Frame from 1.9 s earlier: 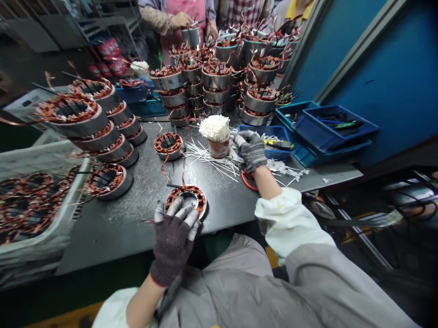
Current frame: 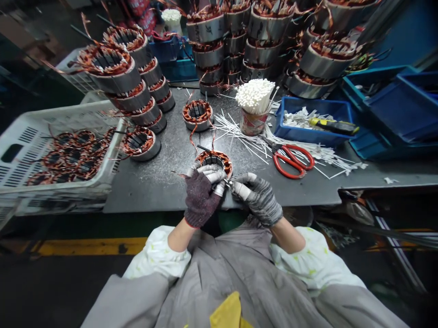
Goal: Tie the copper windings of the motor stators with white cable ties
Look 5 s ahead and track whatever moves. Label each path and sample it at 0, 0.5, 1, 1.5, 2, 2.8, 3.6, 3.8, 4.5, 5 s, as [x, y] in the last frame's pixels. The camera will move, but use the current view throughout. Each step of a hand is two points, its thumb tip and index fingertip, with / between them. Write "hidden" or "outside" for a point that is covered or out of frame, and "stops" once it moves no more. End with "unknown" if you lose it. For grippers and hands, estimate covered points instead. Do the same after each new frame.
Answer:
white cable tie: [229, 182] [227, 181] [224, 177] [222, 173] [217, 170] [233, 144] [233, 145] [233, 146] [240, 147] [240, 147]
white cable tie: hidden hidden hidden hidden hidden [273, 129] [221, 187] stops
left hand: [222, 182]/[223, 178] [223, 185]/[226, 177] [223, 182]/[224, 177] [224, 180]/[221, 179] [205, 190]/[210, 182] [213, 187]/[218, 179] [215, 185]/[217, 170] [216, 183]/[213, 170] [218, 188]/[220, 180] [218, 189]/[220, 181]
right hand: [232, 184]/[235, 186] [229, 182]/[226, 181] unknown

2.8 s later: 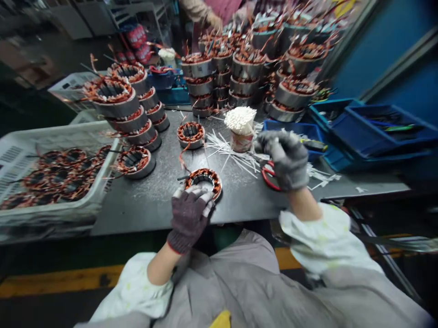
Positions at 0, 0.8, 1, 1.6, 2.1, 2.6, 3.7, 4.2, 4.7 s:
copper-wound motor stator: [203, 187] [206, 186] [206, 187] [206, 186] [206, 187] [205, 188] [214, 193] [212, 188] [211, 186]
red-handled scissors: [269, 175] [269, 175] [269, 175] [269, 175] [269, 175] [269, 175] [269, 175] [276, 173] [272, 191]
white cable tie: [258, 150] [216, 204] [218, 203] [216, 200] [217, 201] [216, 203] [240, 185] [238, 172] [238, 173]
left hand: [208, 204]/[212, 196] [210, 201]/[211, 187] [210, 199]/[207, 187] [212, 204]/[214, 196] [213, 205]/[214, 197] [213, 206]/[214, 198] [218, 208]/[218, 204] [205, 201]/[204, 188] [209, 201]/[210, 197]
right hand: [267, 143]/[259, 145] [227, 217]/[219, 219] [224, 204]/[220, 204] [220, 203]/[219, 201] [221, 203]/[219, 203] [220, 201]/[222, 206] [256, 173]/[248, 177] [274, 177]/[277, 168] [264, 191]/[269, 181]

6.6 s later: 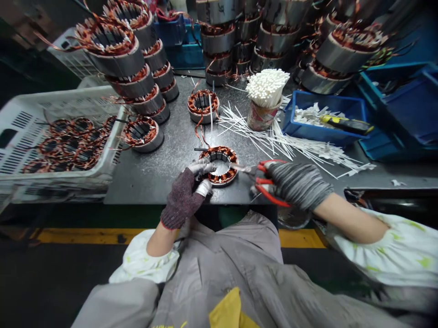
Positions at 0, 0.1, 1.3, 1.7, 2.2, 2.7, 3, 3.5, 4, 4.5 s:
copper-wound motor stator: [219, 165] [219, 167] [135, 133] [125, 122] stops
copper-wound motor stator: [203, 106] [203, 106] [203, 106] [203, 113] [226, 164] [227, 165] [225, 165] [225, 165] [222, 167] [224, 160]
red-handled scissors: hidden [276, 172] [310, 150] stops
white cable tie: hidden hidden hidden hidden hidden hidden hidden hidden [293, 97] [244, 186]
left hand: [206, 182]/[210, 167] [208, 182]/[211, 168] [154, 123]/[144, 110] [217, 126]/[207, 123] [232, 190]/[227, 177] [219, 183]/[227, 177] [199, 167]/[206, 162] [226, 182]/[231, 174] [225, 183]/[233, 173] [228, 178]/[231, 169]

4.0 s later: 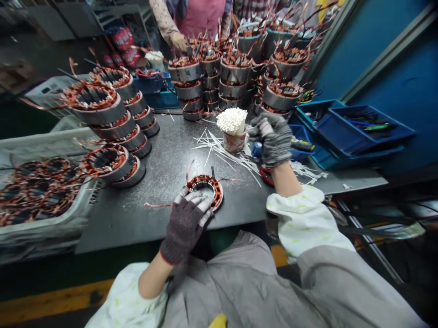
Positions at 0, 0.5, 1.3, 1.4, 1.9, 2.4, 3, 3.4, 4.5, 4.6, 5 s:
copper-wound motor stator: [204, 194] [205, 187] [205, 185] [204, 186] [205, 186] [204, 187] [203, 186] [213, 195] [206, 192] [204, 194] [205, 190]
white cable tie: [250, 133] [225, 210] [216, 197] [216, 197] [222, 202] [231, 195] [214, 191] [220, 186] [210, 159] stops
left hand: [208, 210]/[213, 200] [210, 204]/[212, 195] [212, 199]/[214, 192] [214, 201]/[215, 192] [216, 200]/[216, 195] [216, 200]/[215, 194] [209, 203]/[207, 199] [223, 215]/[224, 209] [207, 212]/[214, 204] [206, 214]/[213, 207] [209, 207]/[213, 200]
right hand: [259, 121]/[257, 122] [246, 232]/[238, 235] [217, 197]/[216, 196] [218, 197]/[215, 195] [235, 192]/[237, 196] [231, 190]/[231, 199] [222, 195]/[220, 206] [227, 183]/[225, 194] [246, 133]/[246, 133] [235, 130]/[237, 128] [270, 117]/[267, 119]

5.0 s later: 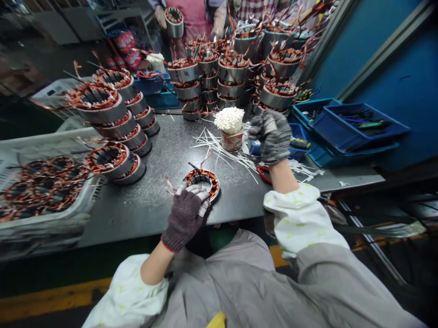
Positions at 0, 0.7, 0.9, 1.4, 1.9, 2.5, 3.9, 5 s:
white cable tie: [207, 155] [209, 159] [209, 159] [218, 164] [220, 162] [220, 161] [223, 162] [207, 153]
white cable tie: [249, 128] [218, 206] [216, 202] [214, 200] [217, 200] [224, 204] [209, 190] [238, 173]
left hand: [206, 203]/[210, 195] [208, 200]/[208, 197] [206, 196]/[205, 188] [211, 202]/[215, 193] [210, 202]/[215, 192] [213, 199]/[214, 193] [213, 201]/[213, 197] [206, 205]/[210, 199]
right hand: [264, 114]/[261, 117] [230, 222]/[224, 225] [220, 198]/[220, 199] [217, 202]/[216, 200] [219, 200]/[218, 199] [239, 182]/[231, 184] [210, 188]/[211, 197] [253, 131]/[251, 130]

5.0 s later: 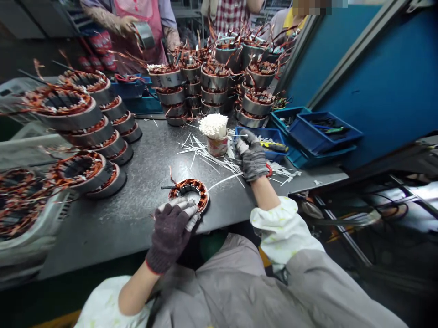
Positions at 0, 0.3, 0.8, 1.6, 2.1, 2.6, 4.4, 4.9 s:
red-handled scissors: [266, 169] [266, 169] [266, 169] [266, 169] [266, 169] [266, 169] hidden [240, 205]
white cable tie: [224, 180] [219, 177] [218, 172] [216, 171] [215, 173] [215, 173] [213, 189] [212, 177]
white cable tie: hidden [236, 164] [210, 221] [200, 211] [202, 207] [209, 205] [233, 190] [220, 200]
left hand: [193, 215]/[197, 209] [196, 213]/[200, 206] [191, 216]/[199, 203] [195, 208]/[194, 198] [199, 212]/[201, 203] [199, 210]/[199, 204] [215, 204]/[209, 202] [201, 216]/[196, 207]
right hand: [236, 139]/[234, 137] [249, 168]/[240, 163] [229, 249]/[216, 255] [209, 217]/[201, 213] [204, 210]/[204, 208] [213, 200]/[211, 205] unknown

